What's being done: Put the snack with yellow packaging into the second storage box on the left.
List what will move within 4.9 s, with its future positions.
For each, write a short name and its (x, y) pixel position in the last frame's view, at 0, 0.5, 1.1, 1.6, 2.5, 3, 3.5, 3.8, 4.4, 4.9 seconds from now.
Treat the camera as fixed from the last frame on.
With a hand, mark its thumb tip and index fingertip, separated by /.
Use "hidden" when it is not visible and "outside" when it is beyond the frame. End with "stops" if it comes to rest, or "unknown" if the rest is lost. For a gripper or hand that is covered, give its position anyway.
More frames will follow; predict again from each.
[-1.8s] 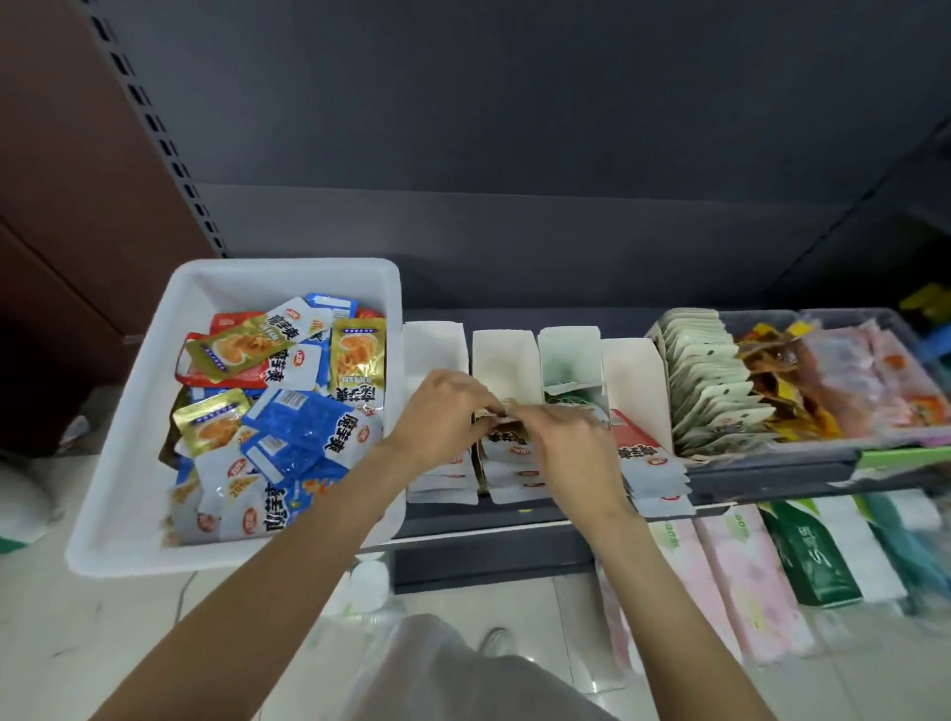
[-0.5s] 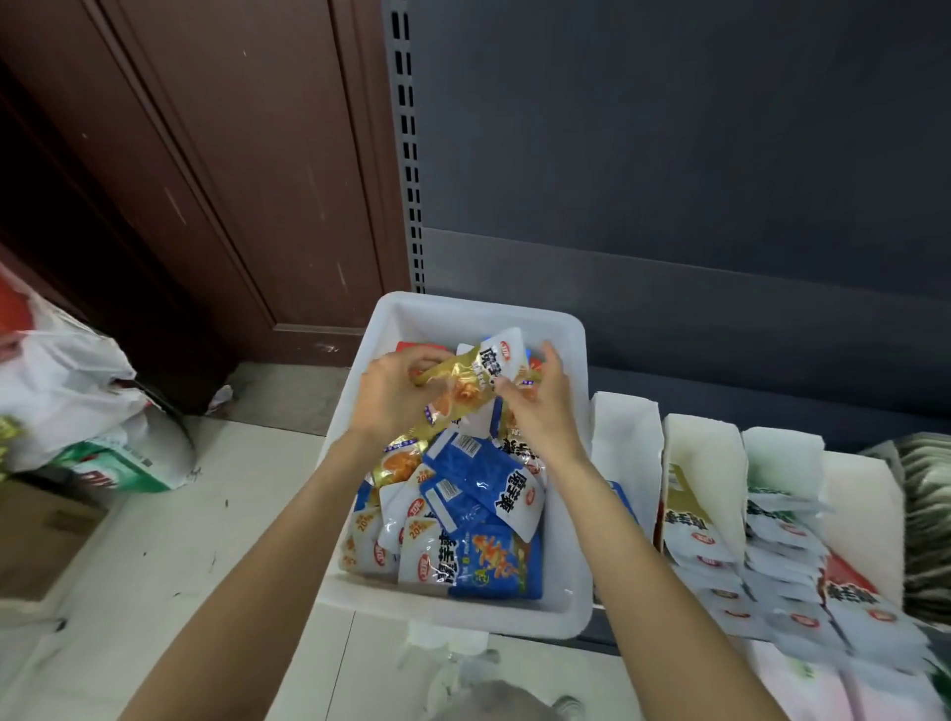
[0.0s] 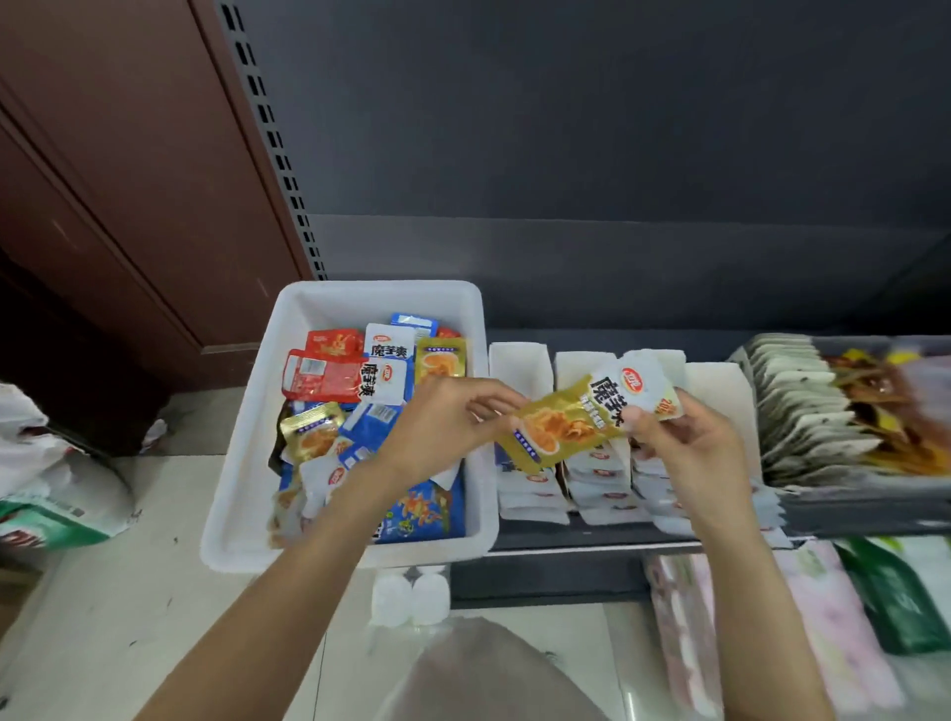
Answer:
yellow snack packet: (585, 412) (596, 428) (599, 444) (599, 444) (599, 444) (599, 444) hidden hidden hidden hidden
yellow snack packet: (440, 364) (440, 364) (440, 364) (439, 387) (480, 385) (623, 390) (587, 426) stops
yellow snack packet: (316, 443) (316, 443) (316, 443) (316, 443) (316, 443) (316, 443) (316, 443) (316, 443) (324, 433) (281, 399)
left hand: (517, 418)/(530, 402) (575, 440)/(565, 395) (405, 428)/(402, 411) (405, 431)/(380, 396) (460, 389)/(461, 379) (616, 389)/(617, 369) (572, 440)/(578, 425) (411, 437)/(409, 415) (323, 433)/(314, 413) (218, 375)/(226, 370)
right hand: (626, 405)/(628, 389) (622, 426)/(614, 412) (463, 422)/(444, 420) (440, 386)/(426, 335) (506, 417)/(518, 382) (659, 370)/(665, 355) (629, 462)/(614, 440) (519, 445)/(501, 432) (366, 499)/(364, 425) (351, 478)/(365, 408)

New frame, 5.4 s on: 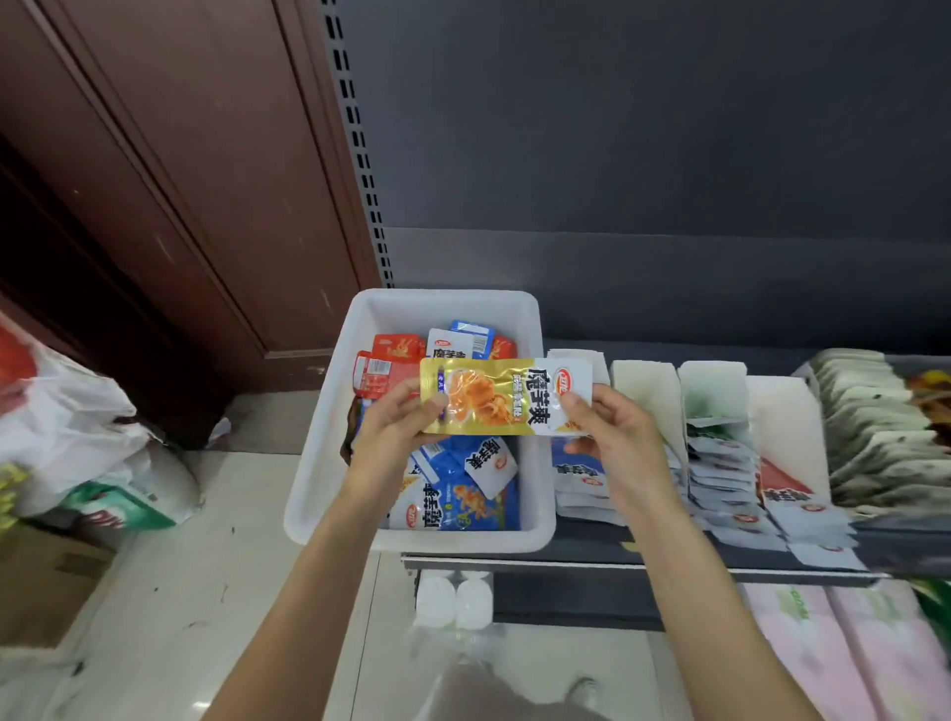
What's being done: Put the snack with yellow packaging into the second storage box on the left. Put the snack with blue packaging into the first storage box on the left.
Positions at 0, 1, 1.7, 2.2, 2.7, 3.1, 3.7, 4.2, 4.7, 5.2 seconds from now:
yellow snack packet: (505, 397) (641, 429) (647, 438) stops
blue snack packet: (473, 455) (473, 455) (452, 423) (485, 457) (487, 432) (503, 414) (595, 440) (575, 442) stops
blue snack packet: (461, 504) (461, 504) (461, 504) (461, 504) (461, 504) (461, 504) (461, 504) (461, 504) (450, 487) (572, 379)
left hand: (441, 397)/(447, 383) (617, 464)/(631, 461) (423, 482)/(414, 439) (422, 473)/(418, 429) (428, 413)/(425, 401) (487, 400)/(468, 379) (576, 428)/(582, 406) (443, 463)/(438, 429) (417, 446)/(419, 430) (514, 405)/(521, 391)
right hand: (563, 394)/(558, 388) (675, 437)/(654, 421) (453, 469)/(430, 446) (452, 474)/(463, 424) (515, 419)/(519, 373) (526, 439)/(530, 419) (628, 453)/(616, 439) (539, 444)/(528, 427) (440, 461)/(444, 459) (591, 376)/(592, 383)

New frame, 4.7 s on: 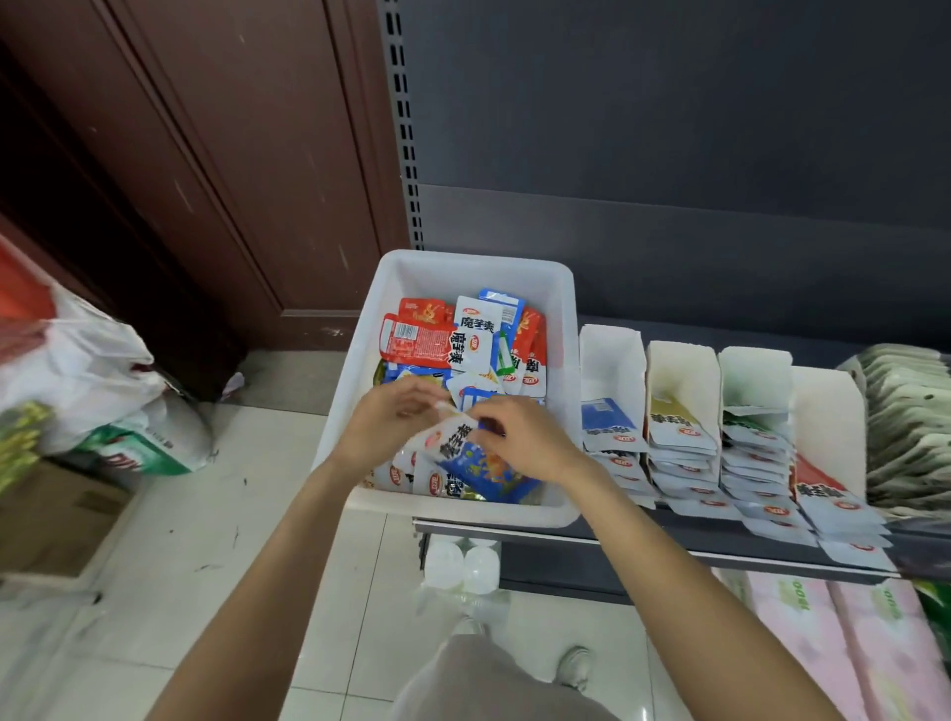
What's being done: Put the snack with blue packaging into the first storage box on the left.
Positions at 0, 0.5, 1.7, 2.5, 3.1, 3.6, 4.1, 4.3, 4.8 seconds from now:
blue snack packet: (478, 458) (620, 356) hidden (607, 423) (607, 423) (607, 423) hidden hidden hidden
blue snack packet: (478, 398) (478, 398) (478, 398) (500, 387) (600, 348) (674, 375) (606, 409) stops
left hand: (445, 414)/(449, 398) (552, 379)/(561, 365) (460, 400)/(455, 386) (448, 380)/(451, 377) (544, 340)/(553, 330) (615, 370)/(620, 360) (558, 416)/(566, 395) (470, 407)/(470, 384) (439, 409)/(418, 364)
right hand: (467, 431)/(470, 428) (638, 355)/(638, 362) (566, 406)/(539, 388) (546, 369)/(544, 366) (686, 364)/(656, 354) (737, 369)/(725, 380) (648, 421)/(625, 402) (584, 401)/(563, 392) (478, 426)/(485, 422)

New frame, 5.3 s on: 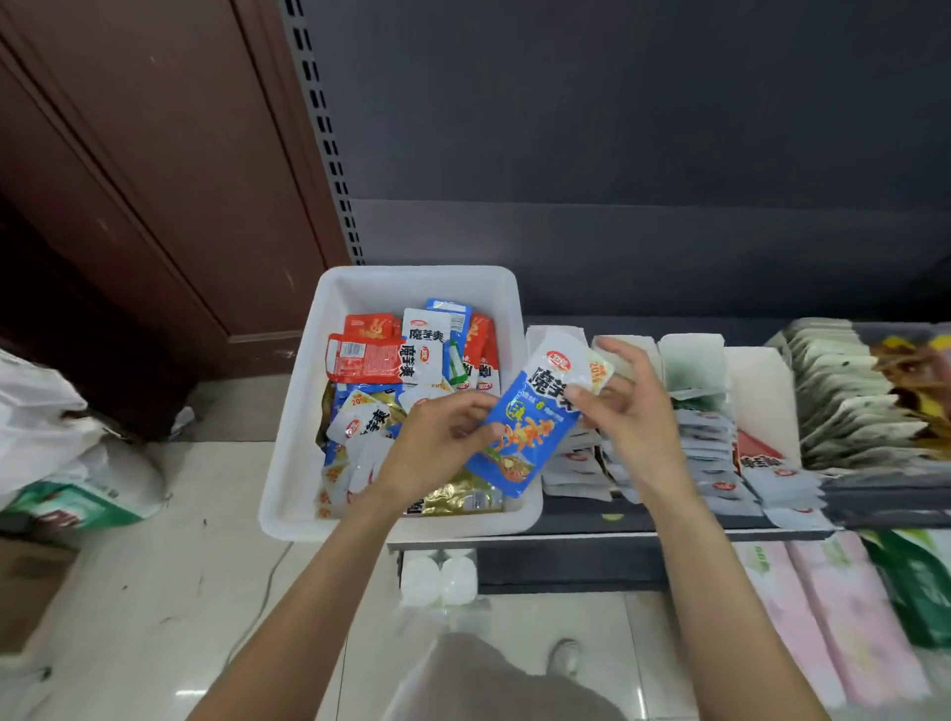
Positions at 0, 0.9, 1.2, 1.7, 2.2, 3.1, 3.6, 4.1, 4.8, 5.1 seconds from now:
blue snack packet: (541, 412) (557, 400) (556, 415) (557, 414) (558, 413) (558, 413) hidden hidden hidden hidden
blue snack packet: (426, 404) (426, 404) (426, 404) (426, 404) (431, 415) (638, 358) (571, 403) (571, 412) stops
blue snack packet: hidden hidden hidden hidden hidden (422, 430) (422, 430) (435, 430) (459, 365) (476, 358)
left hand: (504, 427)/(508, 411) (550, 436)/(556, 439) (538, 453)/(564, 459) (496, 446)/(497, 438) (406, 429)/(393, 412) (581, 375)/(577, 363) (551, 420)/(553, 411) (398, 431)/(391, 422) (400, 431)/(388, 411) (445, 376)/(437, 360)
right hand: (566, 388)/(586, 349) (579, 367)/(580, 359) (576, 410)/(560, 403) (521, 399)/(500, 388) (428, 440)/(457, 396) (661, 358)/(676, 351) (587, 425)/(586, 417) (472, 424)/(457, 414) (476, 355)/(490, 351) (495, 396)/(510, 385)

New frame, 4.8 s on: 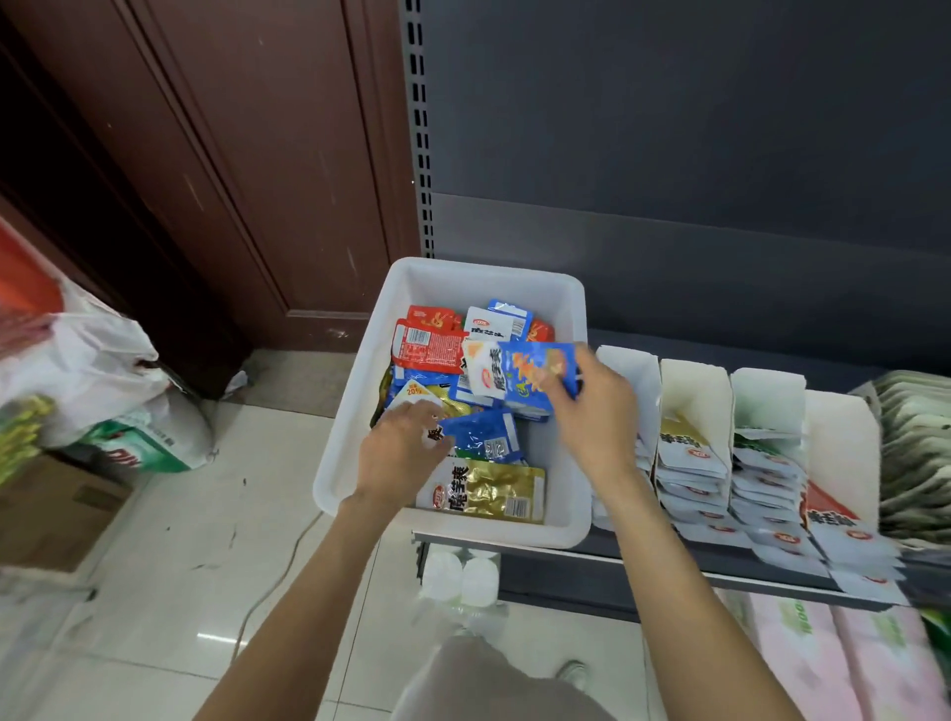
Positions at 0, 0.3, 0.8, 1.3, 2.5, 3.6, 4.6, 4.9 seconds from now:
blue snack packet: (522, 370) (541, 366) (650, 377) (626, 420) (617, 427) (617, 427) hidden hidden
blue snack packet: (473, 437) (473, 437) (473, 437) (473, 437) (494, 374) (722, 380) (619, 418) (619, 418)
yellow snack packet: (481, 489) (481, 489) (481, 489) (481, 489) (481, 489) (481, 489) (481, 489) (464, 458)
left hand: (452, 427)/(442, 405) (511, 380)/(505, 363) (621, 378)/(619, 364) (610, 411)/(620, 401) (439, 375)/(394, 345) (605, 416)/(592, 372) (435, 448)/(440, 418) (424, 424)/(422, 405)
right hand: (542, 363)/(556, 360) (557, 407)/(572, 398) (675, 371)/(696, 337) (661, 425)/(662, 419) (499, 394)/(509, 375) (750, 378)/(764, 377) (476, 490)/(477, 448) (484, 465)/(482, 439)

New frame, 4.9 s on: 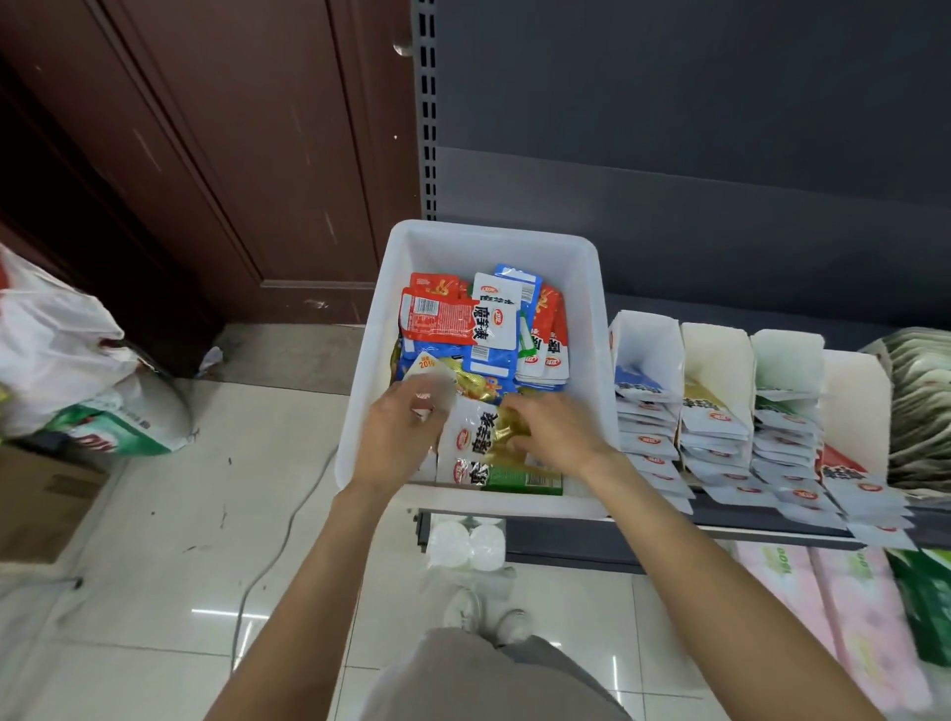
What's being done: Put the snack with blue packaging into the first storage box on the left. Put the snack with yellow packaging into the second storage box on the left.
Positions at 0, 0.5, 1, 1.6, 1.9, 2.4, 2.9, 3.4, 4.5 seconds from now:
yellow snack packet: (487, 433) (466, 366) (734, 383) (697, 397) (712, 394) (712, 394) (712, 394) (712, 394) hidden
yellow snack packet: (450, 381) (450, 381) (450, 381) (450, 381) (450, 381) (450, 381) (448, 387) (530, 330) (708, 394)
left hand: (445, 399)/(440, 379) (464, 373)/(476, 362) (723, 362)/(729, 338) (686, 406)/(686, 358) (683, 404)/(686, 361) (438, 403)/(436, 371) (447, 394)/(450, 348) (499, 345)/(498, 322) (700, 410)/(693, 389)
right hand: (506, 438)/(502, 412) (496, 418)/(493, 388) (790, 377)/(792, 369) (749, 397)/(729, 383) (747, 410)/(734, 383) (540, 385)/(522, 361) (459, 396)/(464, 373) (556, 330)/(573, 317) (742, 374)/(728, 381)

